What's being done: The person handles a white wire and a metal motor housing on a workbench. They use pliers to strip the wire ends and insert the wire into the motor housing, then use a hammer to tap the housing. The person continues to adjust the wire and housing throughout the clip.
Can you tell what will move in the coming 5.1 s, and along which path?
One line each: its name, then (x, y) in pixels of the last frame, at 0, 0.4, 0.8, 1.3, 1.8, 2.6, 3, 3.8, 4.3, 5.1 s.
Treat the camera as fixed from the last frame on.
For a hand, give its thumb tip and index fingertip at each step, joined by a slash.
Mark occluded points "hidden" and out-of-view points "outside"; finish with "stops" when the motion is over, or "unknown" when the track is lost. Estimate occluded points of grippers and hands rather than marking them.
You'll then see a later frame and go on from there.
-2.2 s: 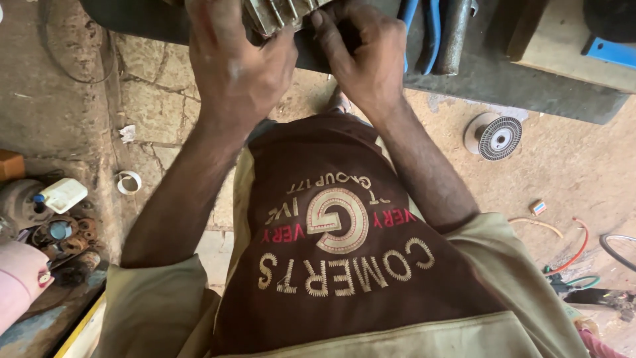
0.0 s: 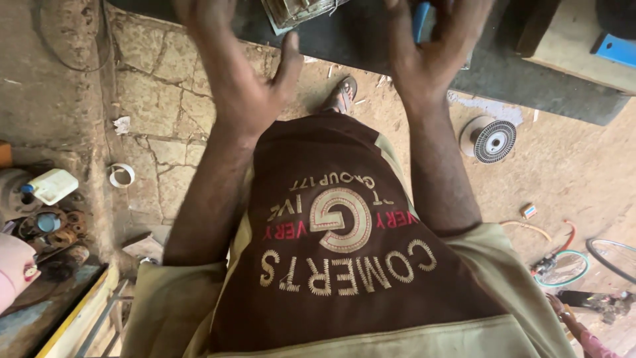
ribbed metal motor housing: (300, 8) (300, 8) outside (355, 8) outside outside outside (355, 7) (322, 32) (282, 29)
left hand: (288, 36)/outside (256, 59)/(202, 17) (224, 6)/outside (292, 82)/outside (349, 38)/outside (390, 14)/outside (404, 31)/outside (316, 58)/(294, 1) (308, 56)/(247, 3) (298, 17)/outside

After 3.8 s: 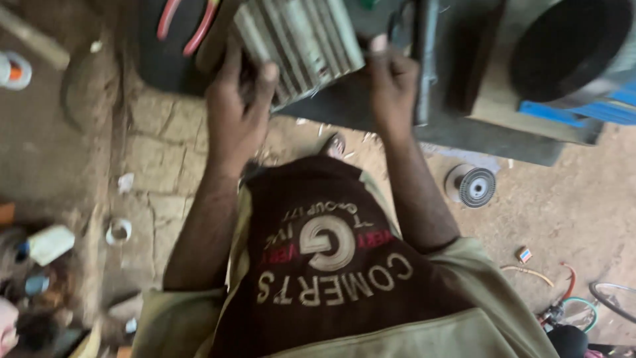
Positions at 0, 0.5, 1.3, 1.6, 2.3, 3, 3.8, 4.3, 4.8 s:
ribbed metal motor housing: (298, 42) (272, 58) (246, 62) (251, 66) (256, 53) outside outside outside outside
left hand: (269, 76)/(251, 40) (267, 81)/(214, 40) (263, 60)/(213, 38) (257, 66)/(214, 41) (260, 66)/(212, 38) (271, 53)/(207, 6) (320, 8)/outside (320, 17)/outside (311, 18)/outside
right hand: (379, 51)/(370, 68) (318, 62)/(332, 36) (288, 32)/(300, 39) (290, 41)/(304, 44) (292, 64)/(283, 55) (316, 62)/(295, 48) (342, 31)/(353, 9) (337, 31)/(354, 6) (346, 62)/(346, 17)

